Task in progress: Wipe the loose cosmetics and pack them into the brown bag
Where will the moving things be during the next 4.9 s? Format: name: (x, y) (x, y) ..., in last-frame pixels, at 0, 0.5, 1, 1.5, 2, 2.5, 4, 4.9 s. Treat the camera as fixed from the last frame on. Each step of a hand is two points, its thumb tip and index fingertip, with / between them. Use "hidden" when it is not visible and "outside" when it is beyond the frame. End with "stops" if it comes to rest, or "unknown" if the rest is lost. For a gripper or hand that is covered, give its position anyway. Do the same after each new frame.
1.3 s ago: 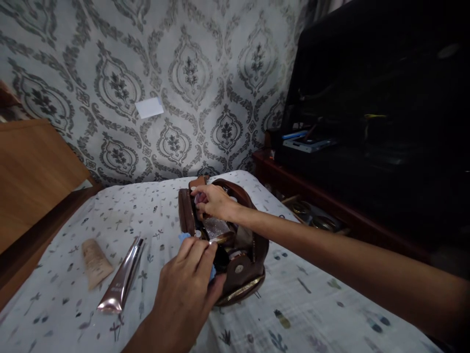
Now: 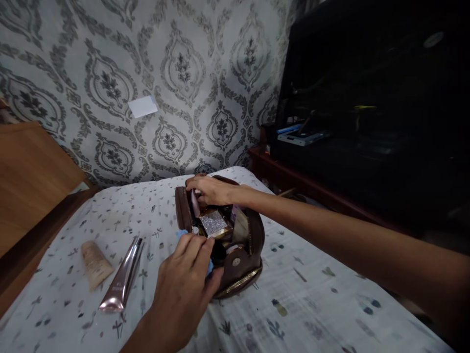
brown leather cosmetics bag: (220, 239) (219, 238) (219, 239) (220, 238) (221, 235) (221, 236) (219, 231) (221, 228)
blue wiping cloth: (194, 248) (193, 248) (194, 248) (194, 249) (195, 248) (195, 248) (201, 256) (197, 258)
black-lidded cosmetic jar: (218, 253) (218, 253) (218, 253) (218, 253) (218, 253) (218, 253) (218, 249) (230, 205)
left hand: (214, 261)/(217, 241) (214, 261)/(216, 240) (214, 262)/(215, 242) (216, 260)/(217, 242) (217, 260)/(217, 240) (217, 260)/(217, 241) (211, 258)/(215, 240) (209, 266)/(211, 257)
right hand: (203, 199)/(190, 198) (224, 236)/(213, 227) (217, 229)/(207, 218) (199, 206)/(194, 198) (202, 206)/(190, 199) (207, 199)/(195, 199) (219, 261)/(217, 250) (229, 208)/(231, 206)

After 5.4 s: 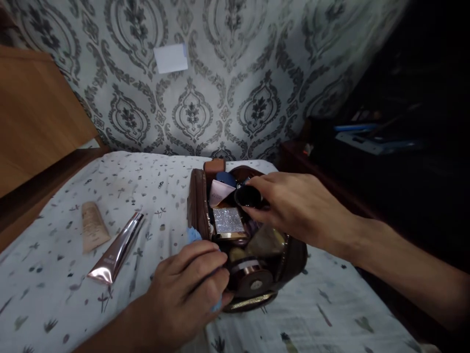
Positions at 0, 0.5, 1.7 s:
black-lidded cosmetic jar: (248, 197) (237, 199) (231, 200)
right hand: (248, 204)/(252, 193) (239, 207)/(238, 194) (238, 207)/(237, 199)

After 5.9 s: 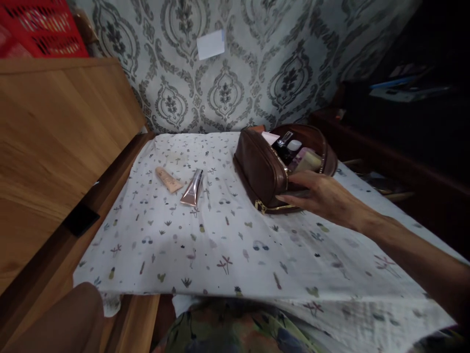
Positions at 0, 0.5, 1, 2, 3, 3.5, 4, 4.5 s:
blue wiping cloth: hidden hidden (176, 200) (199, 210) (191, 216) stops
metallic rose-gold tube: (192, 188) (192, 188) (193, 188) (226, 223) (219, 218) (219, 216) stops
right hand: (276, 194)/(277, 189) (276, 191)/(279, 163) (277, 189)/(278, 168) (222, 220)/(215, 216) (222, 221)/(218, 208) (219, 228)/(222, 219) (221, 238)/(222, 204) (221, 227)/(223, 211)

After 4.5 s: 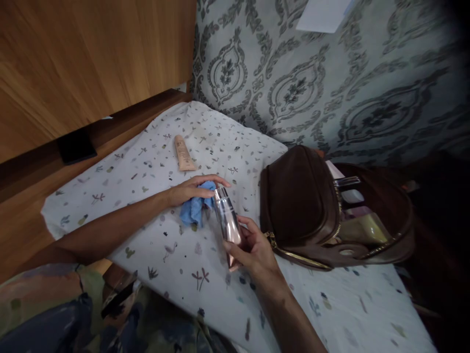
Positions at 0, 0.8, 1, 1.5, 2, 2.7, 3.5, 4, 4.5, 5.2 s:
blue wiping cloth: (195, 206) (195, 208) (199, 205) (201, 204) (215, 207) (206, 200) (219, 205) (211, 187) (142, 165) (185, 172)
metallic rose-gold tube: (228, 224) (228, 229) (231, 229) (230, 227) (223, 229) (210, 220) (219, 218) (215, 209) stops
left hand: (217, 194)/(229, 187) (222, 195)/(218, 192) (219, 197)/(222, 187) (218, 197)/(224, 188) (233, 205)/(234, 197) (214, 219)/(222, 206) (222, 212)/(227, 205) (217, 187)/(217, 184) (149, 161)/(148, 162) (190, 169)/(192, 162)
right hand: (222, 241)/(230, 220) (235, 230)/(229, 223) (239, 228)/(228, 226) (233, 236)/(223, 226) (228, 237)/(217, 233) (243, 226)/(241, 217) (238, 223)/(241, 224) (237, 227)/(239, 220) (229, 228)/(229, 219) (232, 230)/(234, 216)

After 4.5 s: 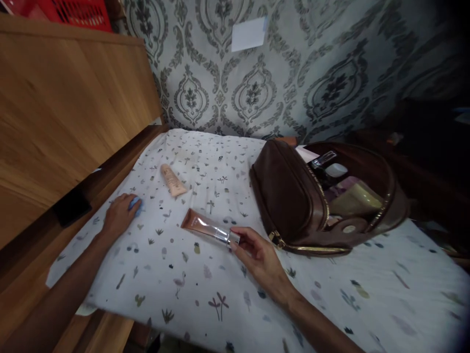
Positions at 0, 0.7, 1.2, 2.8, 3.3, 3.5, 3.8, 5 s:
blue wiping cloth: (135, 205) (172, 201) (189, 226) (189, 243) (296, 209) (306, 218) (307, 215) (299, 221)
metallic rose-gold tube: (209, 228) (210, 228) (209, 236) (235, 258) outside outside outside (342, 196)
left hand: (141, 199)/(141, 200) (176, 196)/(177, 189) (199, 234)/(196, 226) (199, 266)/(209, 235) (309, 206)/(328, 197) (285, 206)/(345, 207) (292, 211)/(346, 206) (290, 214)/(327, 208)
right hand: (229, 243)/(228, 233) (232, 245)/(231, 229) (234, 253)/(232, 235) (292, 286)/(280, 253) unknown

